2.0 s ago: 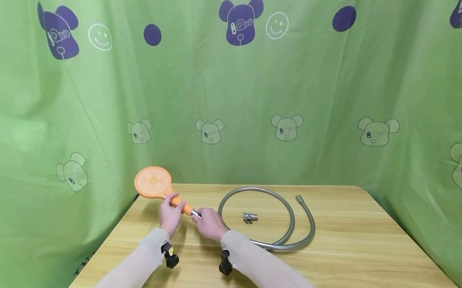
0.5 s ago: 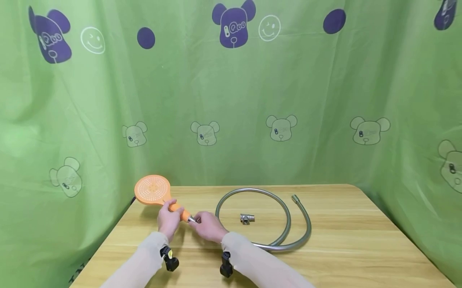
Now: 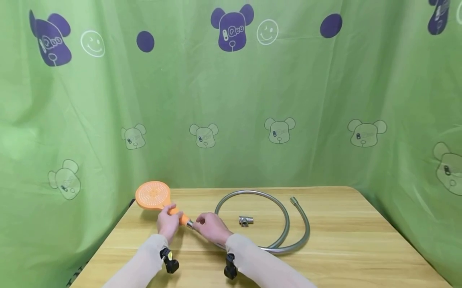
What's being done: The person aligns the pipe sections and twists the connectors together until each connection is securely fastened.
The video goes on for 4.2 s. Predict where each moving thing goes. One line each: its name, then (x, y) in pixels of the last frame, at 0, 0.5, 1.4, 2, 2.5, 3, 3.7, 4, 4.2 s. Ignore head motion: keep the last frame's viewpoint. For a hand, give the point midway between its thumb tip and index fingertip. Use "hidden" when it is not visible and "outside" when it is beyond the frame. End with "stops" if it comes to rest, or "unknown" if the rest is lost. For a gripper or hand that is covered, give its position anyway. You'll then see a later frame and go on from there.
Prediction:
orange shower head: (160, 200) (159, 203) (163, 207) stops
left hand: (191, 207) (191, 209) (192, 213) (193, 212) (194, 213) (192, 214) (206, 205) (215, 204) (219, 205)
right hand: (205, 223) (211, 219) (212, 219) (212, 219) (212, 220) (215, 219) (229, 214) (238, 212) (243, 211)

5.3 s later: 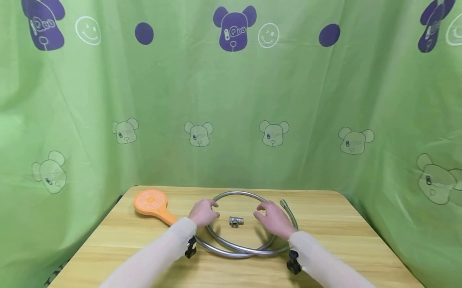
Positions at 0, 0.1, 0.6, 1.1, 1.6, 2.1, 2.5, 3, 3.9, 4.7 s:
left hand: (230, 209) (231, 210) (234, 212) (234, 214) (233, 215) (234, 214) (236, 215) (236, 215) (245, 219) (248, 221)
right hand: (266, 210) (268, 209) (281, 210) (292, 211) (299, 212) stops

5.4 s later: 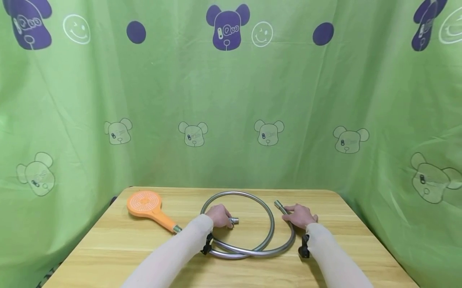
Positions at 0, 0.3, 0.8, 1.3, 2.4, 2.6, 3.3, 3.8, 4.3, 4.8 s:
flexible metal shower hose: (250, 254) (251, 253) (251, 253) (251, 253) (251, 255) (250, 255) (248, 259) (247, 261) stops
small chrome valve connector: (232, 221) (232, 221) (233, 219) (231, 218) (227, 217) (227, 217) (225, 214) (225, 213) (225, 211) (226, 209)
left hand: (243, 222) (243, 222) (244, 220) (243, 220) (239, 219) (238, 219) (237, 217) (236, 216) (237, 214) (238, 212)
right hand: (294, 210) (295, 211) (297, 210) (296, 209) (297, 200) (296, 201) (287, 198) (283, 195) (273, 194) (264, 198)

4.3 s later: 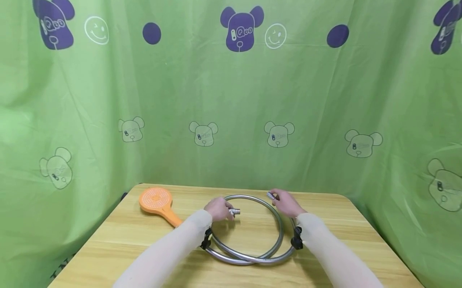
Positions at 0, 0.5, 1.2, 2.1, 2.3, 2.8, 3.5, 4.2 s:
flexible metal shower hose: (254, 261) (253, 261) (249, 261) (246, 265) stops
right hand: (281, 196) (273, 200) (262, 205) (257, 209) stops

